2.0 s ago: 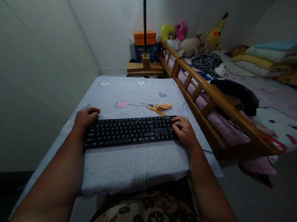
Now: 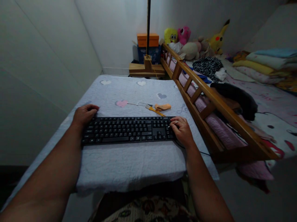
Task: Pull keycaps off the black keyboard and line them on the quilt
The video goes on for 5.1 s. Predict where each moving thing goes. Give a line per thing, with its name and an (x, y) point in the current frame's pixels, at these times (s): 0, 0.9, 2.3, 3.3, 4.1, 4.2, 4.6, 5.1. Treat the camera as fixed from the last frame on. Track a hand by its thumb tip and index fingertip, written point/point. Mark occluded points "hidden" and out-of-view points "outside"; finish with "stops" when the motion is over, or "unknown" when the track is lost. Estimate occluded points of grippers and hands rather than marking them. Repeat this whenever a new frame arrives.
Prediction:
small cotton swab: (172, 125) (176, 124) (177, 127) (175, 125) (173, 125) stops

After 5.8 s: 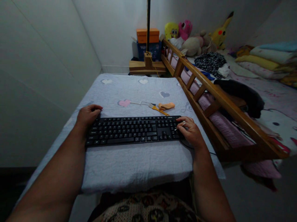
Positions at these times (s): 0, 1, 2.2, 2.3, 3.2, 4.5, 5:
right hand: (178, 126)/(177, 130) (178, 126)/(178, 129) (181, 123)/(179, 126) (182, 123)/(180, 126) (184, 123)/(182, 125) (184, 125)/(183, 127) (181, 125)/(181, 128)

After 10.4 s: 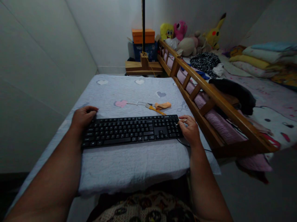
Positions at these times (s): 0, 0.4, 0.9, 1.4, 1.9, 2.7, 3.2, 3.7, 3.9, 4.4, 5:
right hand: (180, 122)/(178, 124) (181, 122)/(179, 125) (181, 123)/(180, 126) (179, 124)/(178, 127) (180, 124)/(179, 127) (182, 126)/(181, 129) (182, 125)/(180, 127) (182, 126)/(181, 130) (182, 126)/(181, 129) (181, 125)/(180, 127) (178, 125)/(177, 128)

